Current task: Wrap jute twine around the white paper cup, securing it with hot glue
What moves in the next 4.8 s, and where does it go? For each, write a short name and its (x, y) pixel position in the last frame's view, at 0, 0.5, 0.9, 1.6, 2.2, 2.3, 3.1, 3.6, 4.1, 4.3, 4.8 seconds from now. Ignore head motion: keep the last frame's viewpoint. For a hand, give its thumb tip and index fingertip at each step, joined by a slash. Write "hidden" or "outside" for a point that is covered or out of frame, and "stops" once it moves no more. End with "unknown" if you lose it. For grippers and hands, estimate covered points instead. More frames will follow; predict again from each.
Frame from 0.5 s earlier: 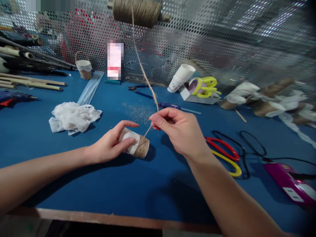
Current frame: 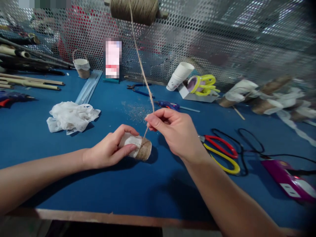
white paper cup partly wrapped in twine: (137, 147) (139, 149) (139, 147) (135, 140) (132, 131) (131, 130) (131, 135) stops
blue hot glue gun with red trigger: (169, 106) (169, 106) (169, 106) (169, 106) (169, 106) (169, 106) (169, 106) (169, 106) (172, 107) (183, 94) (176, 134)
jute twine strand: (148, 87) (143, 90) (140, 88) (133, 84) (126, 78) stops
left hand: (134, 145)/(134, 135) (134, 149)/(136, 140) (133, 152)/(136, 145) (133, 138)/(133, 130) (131, 134)/(133, 121) (130, 132)/(133, 120) (126, 126)/(131, 125) stops
right hand: (144, 115)/(148, 122) (141, 117)/(144, 125) (137, 123)/(142, 131) (139, 117)/(140, 121) (141, 127)/(143, 122) (141, 129)/(142, 123) unknown

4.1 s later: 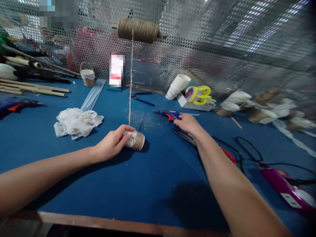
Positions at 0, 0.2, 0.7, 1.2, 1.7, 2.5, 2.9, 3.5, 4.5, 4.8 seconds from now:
blue hot glue gun with red trigger: (171, 115) (181, 104) (175, 141) (169, 144) (169, 143) (169, 145) (169, 145) (169, 143) (171, 138) (173, 142)
right hand: (173, 122)/(177, 120) (175, 117)/(178, 116) (164, 151)/(177, 162) (165, 154)/(159, 159) (171, 148)/(163, 154) (173, 146)/(163, 156) (169, 145)/(164, 159) (169, 145)/(163, 156) (169, 148)/(160, 150) (177, 152)/(162, 155)

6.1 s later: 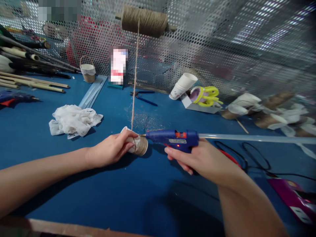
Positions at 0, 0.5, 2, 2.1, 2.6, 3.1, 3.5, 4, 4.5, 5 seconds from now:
white paper cup partly wrapped in twine: (137, 144) (137, 145) (136, 143) (137, 144) (137, 144) (136, 143) (136, 143) (135, 141) (137, 149) (139, 152)
blue hot glue gun with red trigger: (177, 139) (176, 139) (178, 147) (178, 145) (169, 137) (177, 115) (168, 116) (170, 118) (174, 121) (174, 121)
jute twine strand: (135, 87) (135, 87) (135, 87) (135, 87) (135, 87) (135, 87) (135, 87) (143, 83) (149, 90) (148, 91)
left hand: (131, 142)/(136, 138) (131, 143)/(136, 139) (131, 139)/(135, 134) (131, 140)/(135, 135) (131, 142)/(136, 138) (130, 144)/(136, 138) (130, 144)/(136, 138) (130, 141)/(134, 130) (135, 146)/(137, 135) (134, 150)/(139, 139)
right hand: (163, 149)/(171, 158) (164, 149)/(171, 158) (168, 161)/(184, 173) (165, 153)/(182, 168) (159, 147)/(167, 155) (169, 117)/(173, 123) (167, 115)/(173, 122) (139, 122)/(142, 122) (143, 129)/(149, 130) (142, 129)/(147, 132)

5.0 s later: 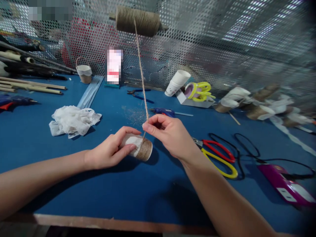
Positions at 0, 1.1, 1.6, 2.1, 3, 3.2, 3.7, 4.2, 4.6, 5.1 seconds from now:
white paper cup partly wrapped in twine: (138, 147) (139, 145) (136, 141) (132, 139) (134, 141) (134, 142) (133, 143) (133, 144) stops
jute twine strand: (144, 89) (140, 87) (139, 87) (137, 88) (137, 91) (138, 88) (136, 93) (134, 92) (134, 93) (121, 106)
left hand: (133, 145)/(137, 135) (131, 149)/(139, 141) (130, 150)/(139, 145) (135, 144)/(133, 127) (132, 145)/(134, 130) (131, 146)/(134, 131) (130, 150)/(135, 133) (129, 152)/(140, 139) (131, 151)/(138, 134) (131, 153)/(137, 133)
right hand: (140, 125)/(145, 128) (138, 127)/(142, 132) (136, 126)/(138, 133) (134, 130)/(138, 132) (134, 104)/(134, 108) (135, 88)/(132, 87) (146, 130)/(138, 130) (142, 128)/(136, 128) (141, 121)/(140, 128) (138, 129)/(136, 131)

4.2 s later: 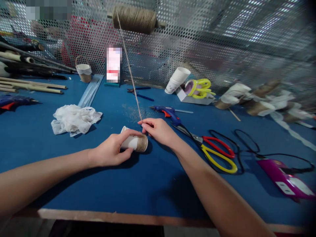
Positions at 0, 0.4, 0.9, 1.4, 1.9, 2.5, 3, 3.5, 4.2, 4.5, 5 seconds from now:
white paper cup partly wrapped in twine: (134, 141) (135, 141) (135, 143) (135, 142) (134, 141) (136, 143) (136, 143) (132, 136) (129, 132) (133, 135) (133, 139)
jute twine strand: (134, 90) (134, 91) (122, 104) (124, 105) (131, 104) (131, 104) (131, 103) (121, 102) stops
left hand: (130, 149)/(141, 136) (132, 148)/(139, 131) (132, 150)/(138, 130) (133, 148)/(137, 129) (134, 146)/(137, 127) (133, 149)/(139, 130) (132, 149)/(140, 131) (133, 139)/(133, 123) (130, 128)/(131, 119) (132, 132)/(137, 127) (131, 135)/(138, 130)
right hand: (143, 126)/(137, 126) (141, 118)/(140, 125) (139, 126)/(136, 129) (136, 133)/(134, 129) (139, 130)/(144, 132) (138, 131)/(142, 131) (136, 129)/(140, 131) (141, 118)/(138, 128) (134, 137)/(134, 125) (138, 138)/(137, 127) (134, 139)/(134, 130)

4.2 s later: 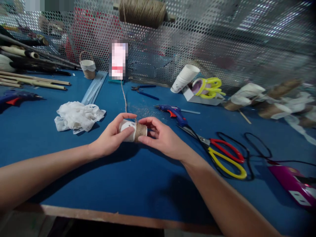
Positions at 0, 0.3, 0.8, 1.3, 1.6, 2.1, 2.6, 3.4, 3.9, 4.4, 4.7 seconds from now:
white paper cup partly wrapped in twine: (133, 132) (137, 135) (138, 139) (138, 139) (136, 140) (136, 140) (139, 145) (138, 144) (136, 139) stops
blue hot glue gun with red trigger: (175, 113) (175, 113) (175, 113) (175, 113) (175, 113) (175, 113) (175, 113) (174, 112) (197, 110) (186, 132) (180, 143)
left hand: (135, 128)/(135, 118) (136, 132)/(142, 126) (135, 135)/(142, 130) (135, 134)/(141, 131) (138, 142)/(141, 132) (137, 145)/(141, 133) (138, 150)/(144, 136) (136, 149)/(139, 137) (134, 144)/(137, 134) (134, 143)/(136, 131) (135, 143)/(136, 131)
right hand: (138, 137)/(139, 124) (143, 138)/(142, 127) (138, 139)/(139, 130) (139, 140)/(138, 130) (141, 134)/(139, 130) (140, 135)/(139, 130) (146, 127)/(137, 126) (179, 117)/(177, 117) (181, 119)/(183, 122) unknown

